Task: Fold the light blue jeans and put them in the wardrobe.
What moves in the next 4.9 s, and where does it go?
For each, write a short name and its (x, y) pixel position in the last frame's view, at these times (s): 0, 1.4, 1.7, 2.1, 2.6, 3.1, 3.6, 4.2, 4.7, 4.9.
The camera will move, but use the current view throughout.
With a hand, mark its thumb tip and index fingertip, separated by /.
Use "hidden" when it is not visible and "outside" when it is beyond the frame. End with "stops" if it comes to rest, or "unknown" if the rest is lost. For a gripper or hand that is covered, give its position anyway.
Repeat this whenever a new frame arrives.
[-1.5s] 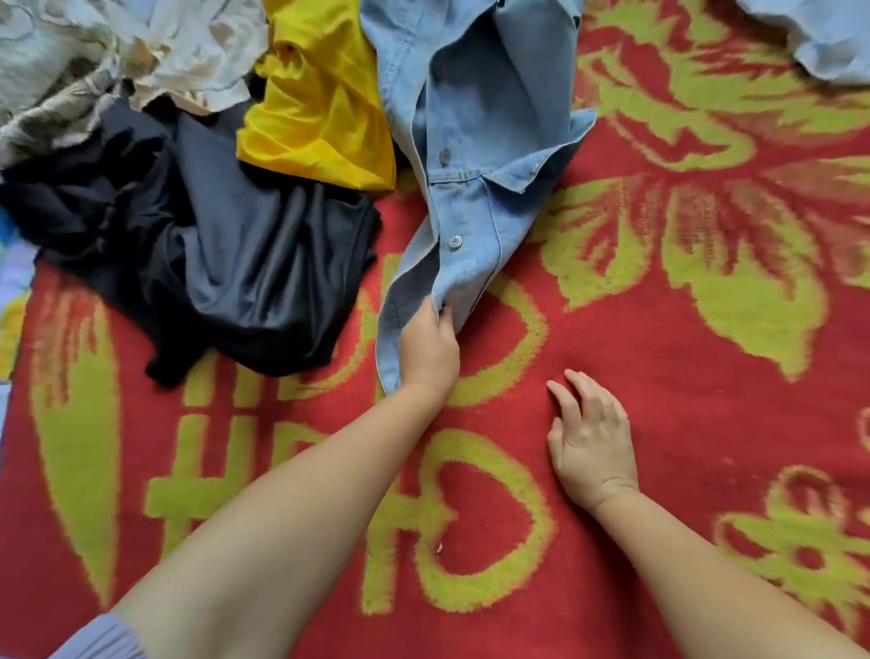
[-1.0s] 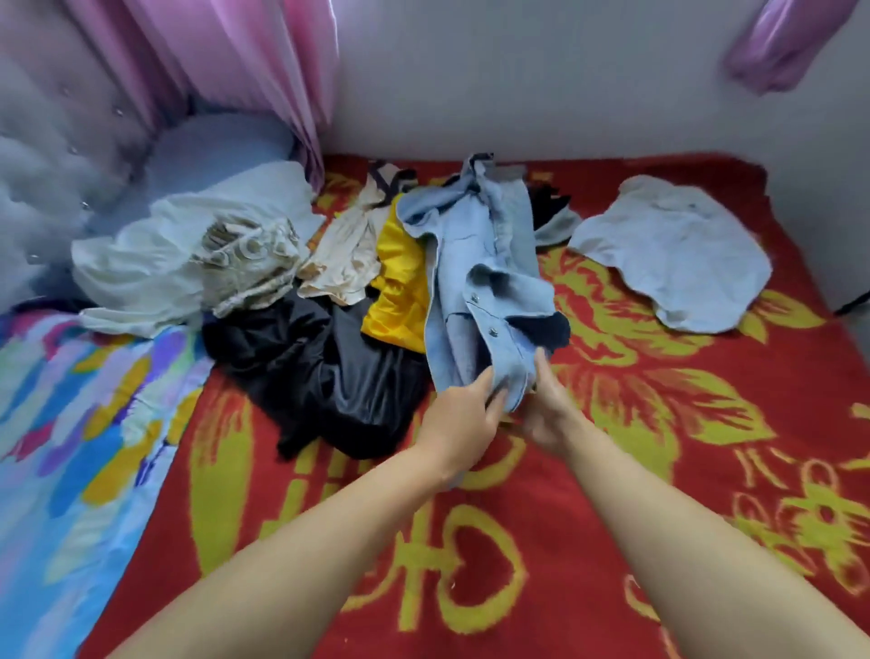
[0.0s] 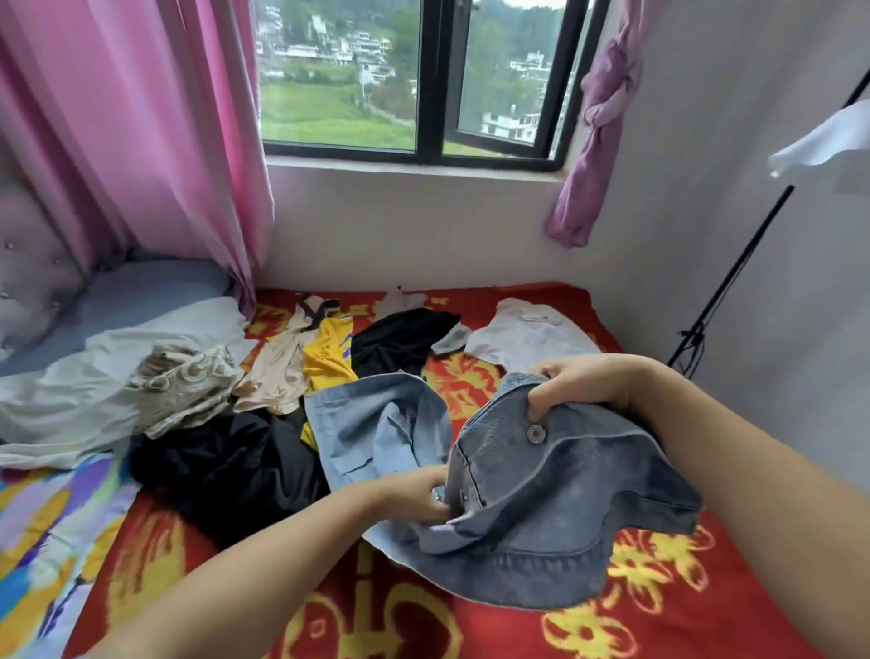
light blue denim garment: (523, 489) (542, 484) (524, 505) (492, 625) (494, 589) (483, 583) (514, 530) (490, 496) (449, 461) (450, 452)
left hand: (453, 509)/(470, 509) (473, 402)/(484, 399) (505, 408)/(501, 422) (564, 435)/(554, 441) (450, 471)/(443, 480) (489, 435)/(489, 420) (530, 438)/(508, 400) (416, 375)/(402, 373) (327, 320)/(330, 314) (314, 310)/(330, 291)
right hand: (528, 426)/(520, 415) (572, 321)/(547, 309) (589, 339)/(573, 328) (549, 466)/(570, 369) (567, 405)/(527, 387) (574, 356)/(537, 340) (592, 287)/(551, 253) (640, 298)/(609, 275) (618, 304)/(587, 280) (625, 310)/(588, 280)

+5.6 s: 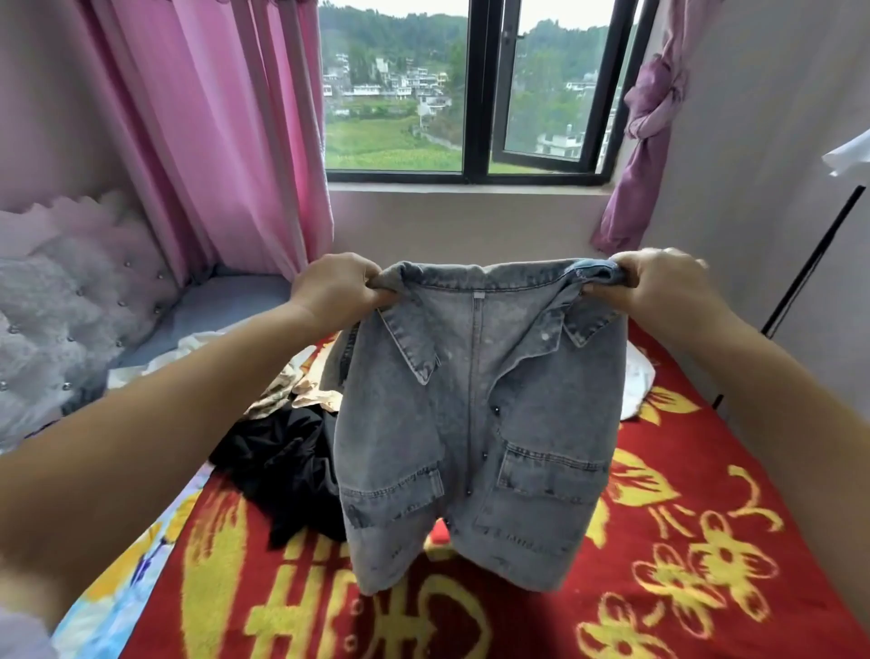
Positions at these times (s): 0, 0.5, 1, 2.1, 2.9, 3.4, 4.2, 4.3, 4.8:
light blue denim garment: (476, 421) (467, 428) (450, 452) (516, 444) (567, 316) (508, 504) (503, 509) (502, 513) (498, 519)
left hand: (398, 293)/(375, 305) (406, 278)/(386, 281) (406, 284)/(386, 300) (495, 310)/(494, 299) (511, 242)/(511, 237) (379, 609)/(387, 613) (517, 551)/(514, 565) (514, 541)/(521, 549) (530, 536)/(535, 552)
right hand: (580, 284)/(596, 282) (571, 283)/(594, 284) (549, 289)/(575, 305) (556, 342)/(511, 303) (637, 309)/(629, 299) outside (571, 478)/(559, 468) (569, 470)/(563, 454) (565, 449)/(574, 455)

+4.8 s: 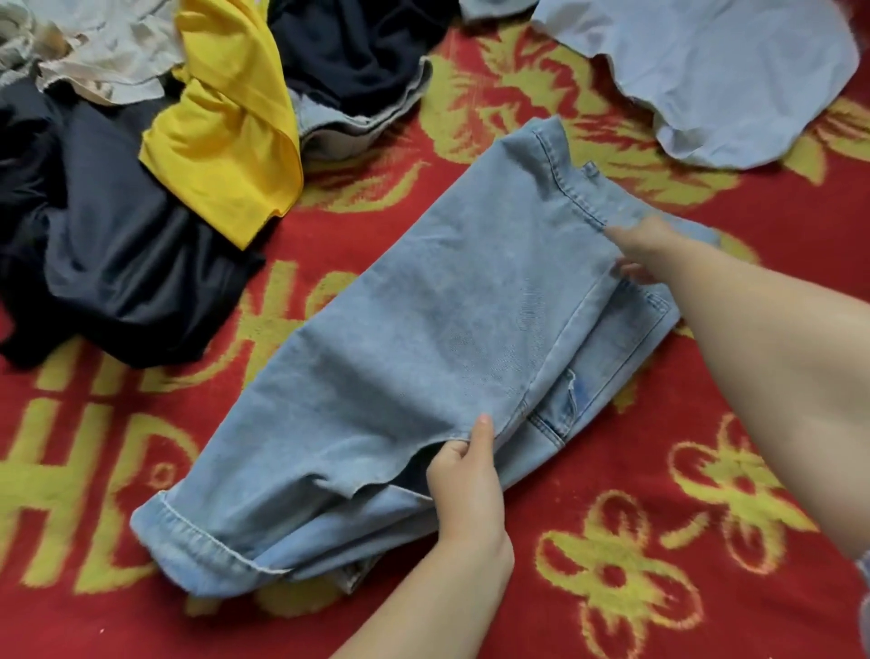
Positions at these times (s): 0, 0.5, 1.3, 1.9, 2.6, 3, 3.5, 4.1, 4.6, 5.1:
light blue denim garment: (435, 353) (448, 349) (484, 348) (462, 356) (443, 386) (458, 378) (449, 376) (459, 380) (395, 472) (452, 440)
left hand: (484, 411)/(483, 450) (497, 430)/(491, 467) (504, 506)/(514, 526) (274, 576)/(289, 569) (208, 623)/(192, 600) (224, 546)/(220, 520) (229, 563)/(289, 491) (207, 544)/(257, 487) outside (323, 489)/(349, 425)
right hand: (608, 226)/(619, 238) (636, 208)/(628, 212) (653, 303)/(669, 258) (391, 496)/(397, 483) (407, 575)/(415, 572) (270, 641)/(308, 539) (330, 593)/(339, 572) (316, 612)/(335, 523) outside (470, 566)/(488, 542)

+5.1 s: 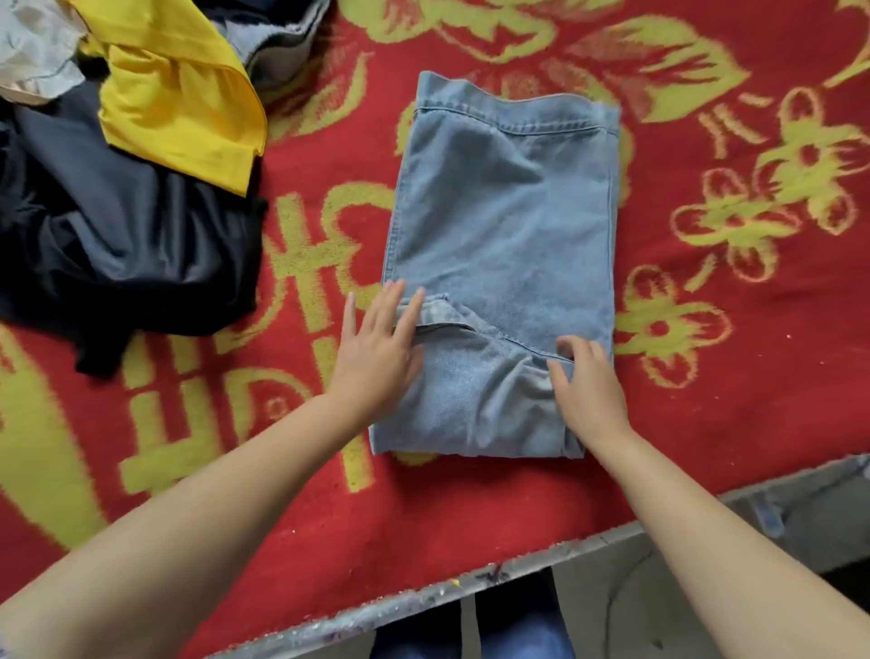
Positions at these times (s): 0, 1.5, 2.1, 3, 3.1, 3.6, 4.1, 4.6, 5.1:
light blue denim garment: (503, 272) (498, 298) (498, 305) (505, 310) (498, 312) (494, 289) (500, 290) (499, 291) (494, 254)
left hand: (418, 350)/(417, 292) (392, 338)/(398, 362) (494, 433)/(477, 349) (402, 248)/(381, 254) (383, 266)/(368, 286) (381, 245)/(376, 272) (384, 233)/(379, 271) (492, 369)/(484, 282) (436, 295)/(463, 237)
right hand: (553, 361)/(559, 342) (592, 298)/(586, 317) (502, 430)/(493, 347) (613, 221)/(623, 210) (593, 263)/(620, 272) (586, 231)/(585, 251) (578, 211)/(583, 223) (523, 372)/(508, 284) (544, 266)/(499, 235)

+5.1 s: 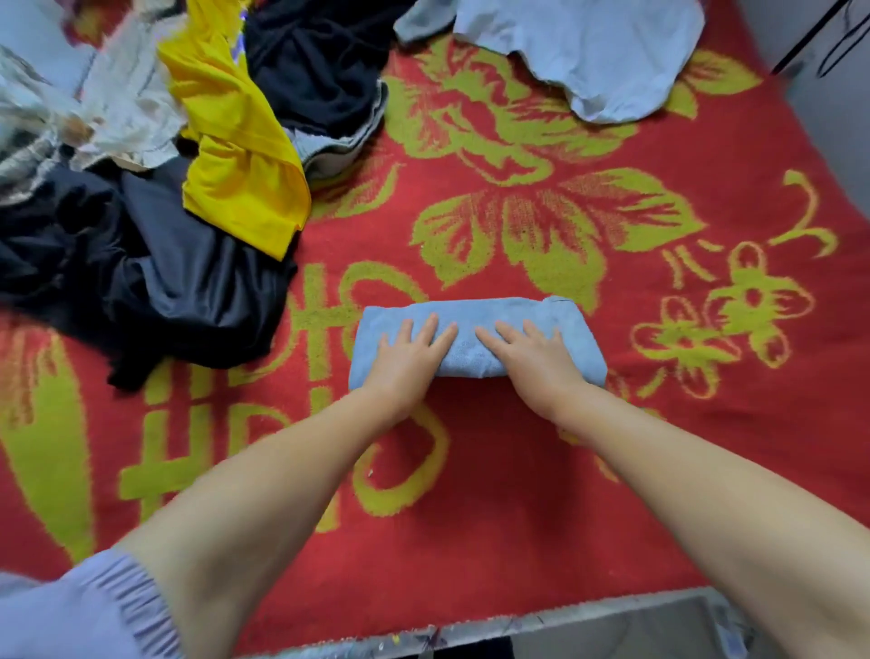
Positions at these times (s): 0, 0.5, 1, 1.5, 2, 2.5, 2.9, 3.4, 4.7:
light blue denim garment: (472, 337) (155, 241) hidden hidden hidden outside outside outside hidden
left hand: (419, 364)/(448, 319) (137, 326)/(82, 205) unknown
right hand: (511, 354)/(478, 322) (280, 253)/(148, 187) unknown

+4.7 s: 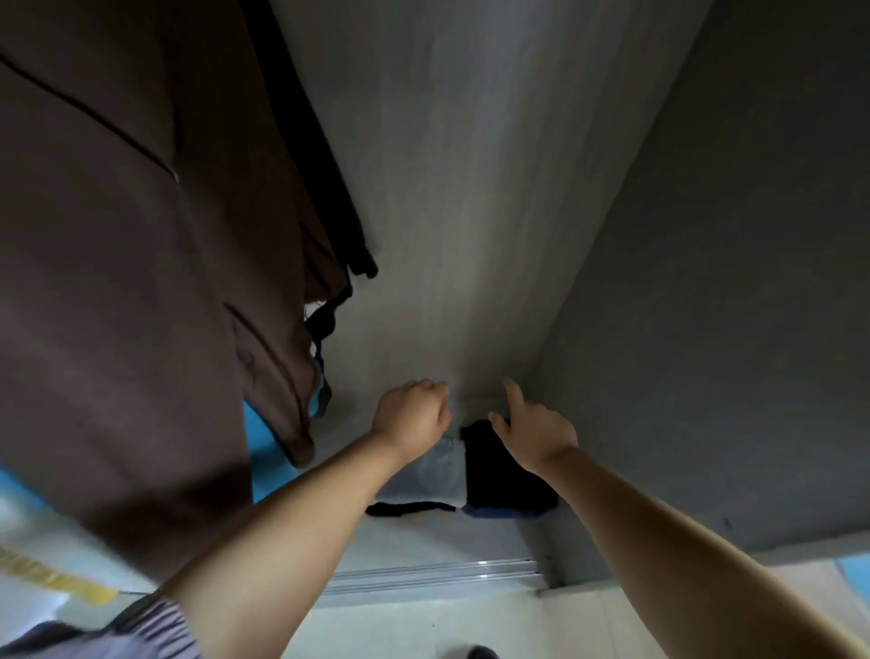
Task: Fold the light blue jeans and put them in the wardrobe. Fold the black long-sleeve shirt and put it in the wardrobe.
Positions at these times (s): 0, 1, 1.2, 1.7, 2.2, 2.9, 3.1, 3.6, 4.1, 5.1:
left hand: (443, 398)/(444, 382) outside unknown
right hand: (493, 408)/(508, 371) outside unknown

